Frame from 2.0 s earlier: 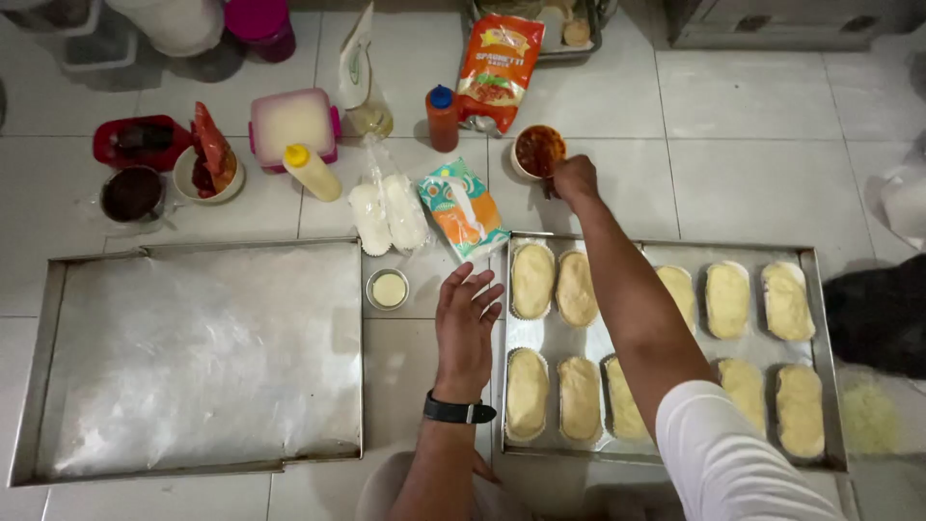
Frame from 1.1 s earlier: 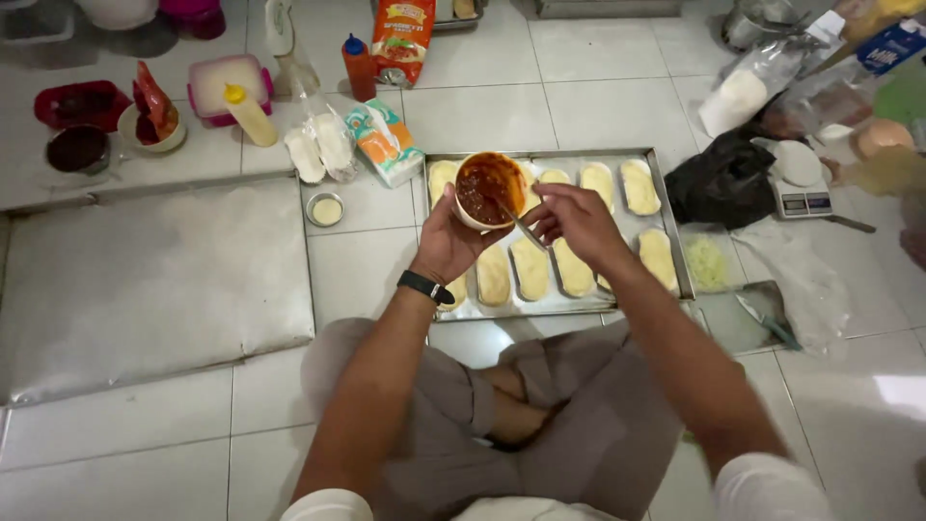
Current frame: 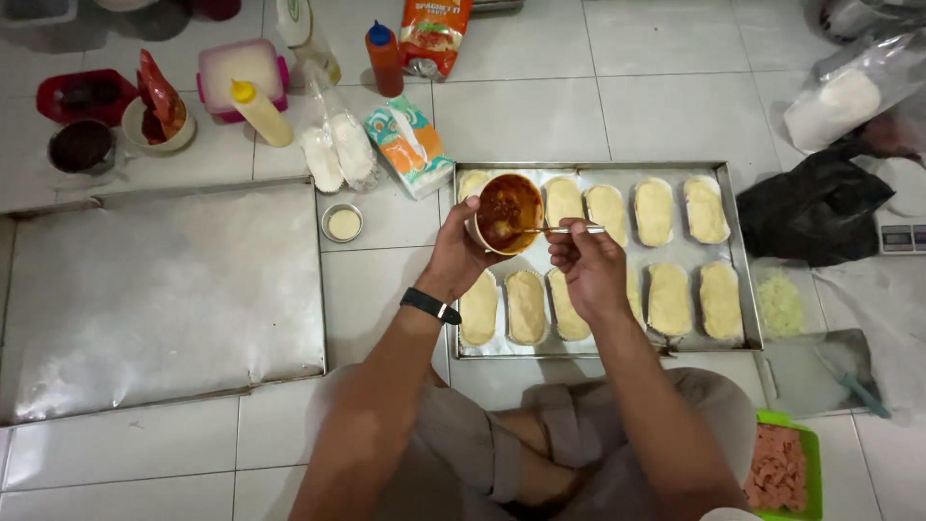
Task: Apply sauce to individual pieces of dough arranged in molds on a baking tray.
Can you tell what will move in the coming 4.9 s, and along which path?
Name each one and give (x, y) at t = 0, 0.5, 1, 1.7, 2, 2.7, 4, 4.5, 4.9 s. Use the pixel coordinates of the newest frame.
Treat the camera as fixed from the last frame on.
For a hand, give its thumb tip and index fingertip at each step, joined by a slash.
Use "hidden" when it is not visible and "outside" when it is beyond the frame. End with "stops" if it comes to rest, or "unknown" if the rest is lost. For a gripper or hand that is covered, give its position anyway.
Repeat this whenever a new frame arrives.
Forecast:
paper cup of red sauce: (506, 214) (500, 206) (494, 204) (497, 204) (499, 206) (472, 192) (392, 168) stops
small metal spoon: (547, 230) (545, 219) (529, 208) (543, 219) (533, 222) (530, 202) (506, 214) (501, 187) (504, 212)
left hand: (472, 197)/(502, 195) (464, 192)/(494, 189) (457, 191)/(488, 187) (469, 199)/(483, 175) (471, 198)/(480, 178) (438, 186)/(464, 176) (351, 180)/(383, 158) stops
right hand: (581, 226)/(567, 225) (580, 221)/(566, 218) (572, 209)/(559, 205) (574, 210)/(561, 212) (562, 215)/(548, 217) (564, 204)/(552, 204) (540, 207)/(531, 204) (534, 179)/(526, 180) (538, 201)/(526, 203)

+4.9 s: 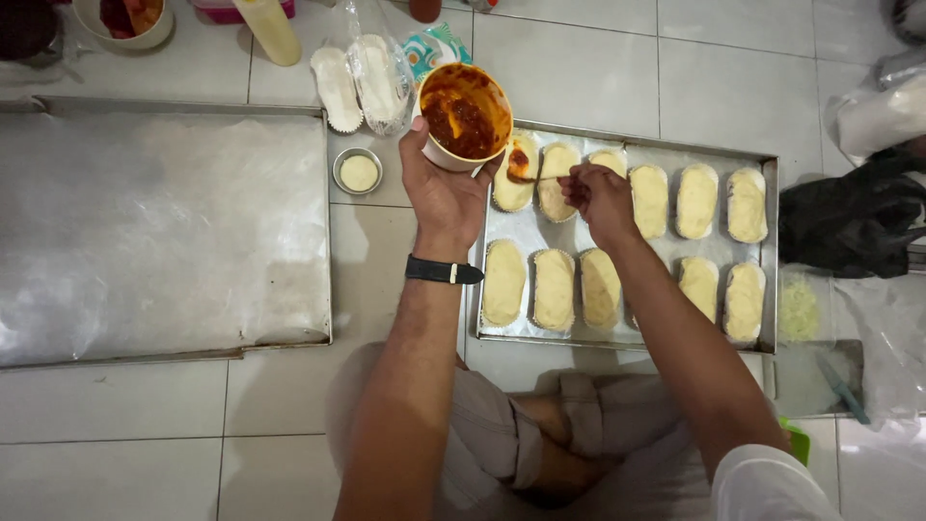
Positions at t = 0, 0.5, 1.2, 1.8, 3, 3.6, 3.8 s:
small metal spoon: (547, 178) (549, 153) (549, 160) (552, 196) (569, 189) (573, 155) (570, 167)
right hand: (588, 172)/(573, 172) (584, 153)/(573, 149) (585, 161)/(574, 156) (575, 199)/(561, 190) (596, 196)/(584, 186) (600, 162)/(586, 152) (599, 172)/(586, 164)

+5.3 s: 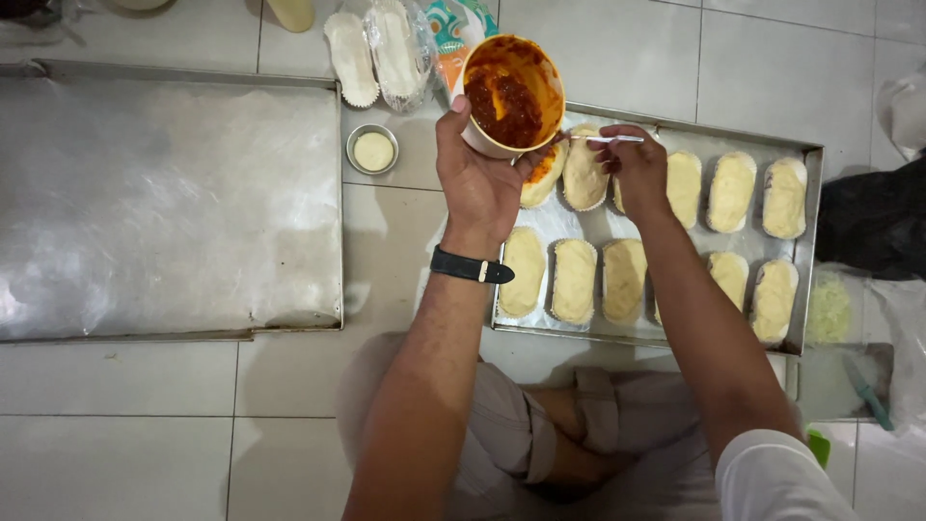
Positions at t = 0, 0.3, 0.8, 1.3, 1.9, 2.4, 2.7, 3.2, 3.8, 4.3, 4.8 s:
paper cup of red sauce: (511, 97) (510, 96) (509, 97) (510, 96) (510, 94) (507, 91) (507, 89) (508, 91) (511, 92) (526, 96) (606, 159)
small metal spoon: (593, 139) (582, 173) (597, 165) (606, 153) (614, 177) (573, 196) (563, 178) (560, 170) (570, 159) (671, 148) (682, 185)
left hand: (456, 104)/(500, 79) (456, 106)/(497, 81) (455, 105)/(494, 80) (456, 102)/(495, 76) (454, 101)/(496, 77) (452, 99)/(495, 73) (453, 97)/(492, 70) (452, 99)/(492, 73) (454, 98)/(498, 71) (472, 100)/(511, 75) (569, 136)/(597, 118)
right hand: (616, 144)/(604, 134) (616, 176)/(600, 168) (630, 172)/(616, 162) (639, 161)/(626, 150) (658, 185)/(649, 178) (610, 202)/(598, 203) (598, 198)/(586, 193) (594, 197)/(581, 189) (604, 180)/(590, 173) (723, 179)/(695, 166) (719, 211)/(704, 198)

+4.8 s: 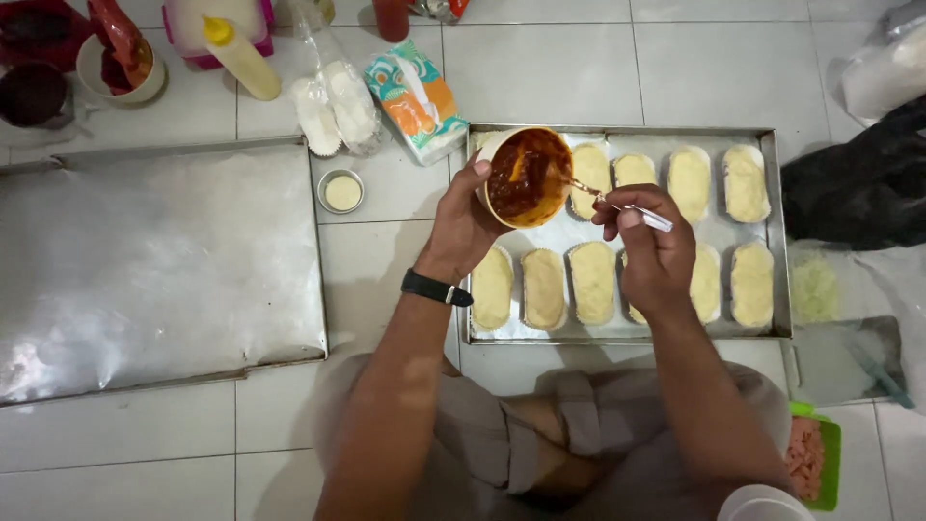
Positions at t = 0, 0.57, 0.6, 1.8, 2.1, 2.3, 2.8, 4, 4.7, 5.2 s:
paper cup of red sauce: (525, 178) (526, 184) (524, 185) (458, 146) (428, 134) (432, 133) stops
small metal spoon: (593, 192) (580, 201) (577, 202) (568, 153) (566, 157) (555, 157) (540, 170) (538, 202) (541, 199) (548, 191)
left hand: (483, 163)/(513, 142) (485, 168)/(508, 147) (486, 167)/(509, 147) (413, 150)/(448, 128) (381, 143)/(418, 119) stops
right hand: (630, 211)/(617, 201) (621, 197)/(602, 195) (620, 196)/(600, 193) (618, 173)/(608, 167) (604, 165)/(591, 157) (592, 162)/(580, 157) (578, 168)/(565, 163) (575, 203)/(563, 197) (567, 194)/(554, 196) (569, 183)/(560, 185)

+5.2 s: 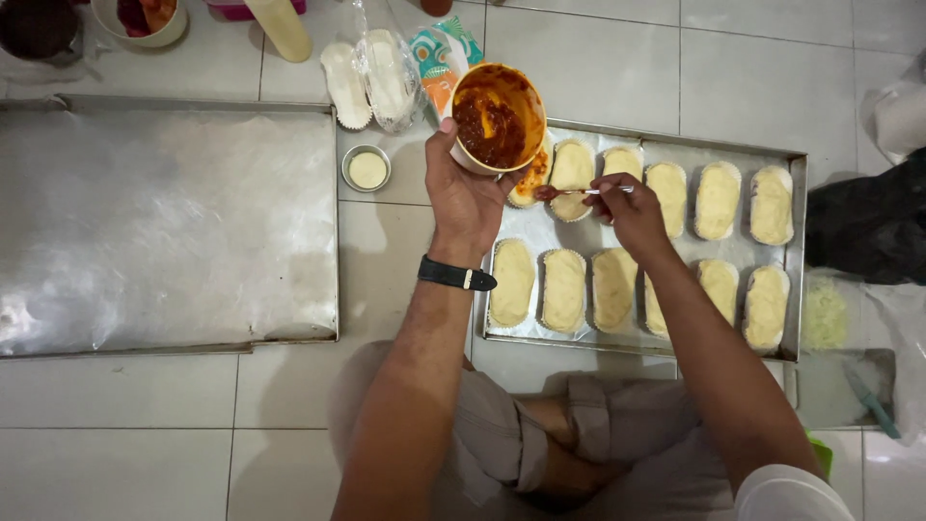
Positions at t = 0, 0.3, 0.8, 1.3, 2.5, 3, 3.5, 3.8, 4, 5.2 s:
small metal spoon: (582, 191) (567, 177) (575, 132) (589, 133) (573, 162) (565, 178) (566, 194) (556, 221) (560, 202) (592, 186)
right hand: (604, 186)/(594, 187) (595, 168)/(584, 171) (593, 123)/(581, 126) (610, 124)/(599, 126) (601, 165)/(592, 164) (596, 186)/(588, 182) (594, 202)/(585, 194) (577, 226)/(572, 219) (584, 212)/(578, 205) (617, 194)/(608, 186)

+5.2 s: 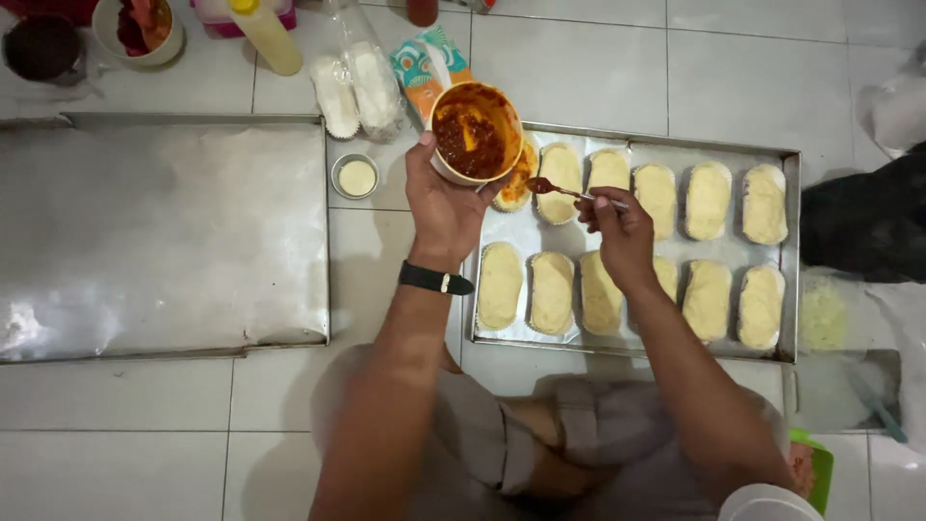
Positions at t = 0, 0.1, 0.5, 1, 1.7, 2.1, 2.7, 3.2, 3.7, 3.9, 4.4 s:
small metal spoon: (574, 194) (566, 193) (556, 171) (548, 128) (569, 127) (569, 128) (573, 130) (572, 137) (560, 184) (560, 199) (565, 179)
right hand: (599, 201)/(591, 194) (593, 194)/(586, 187) (586, 158)/(575, 159) (562, 114)/(553, 121) (592, 111)/(582, 115) (593, 116)/(583, 119) (595, 119)/(587, 122) (594, 127)/(588, 131) (592, 178)/(588, 180) (590, 191)/(585, 191) (586, 174)/(580, 173)

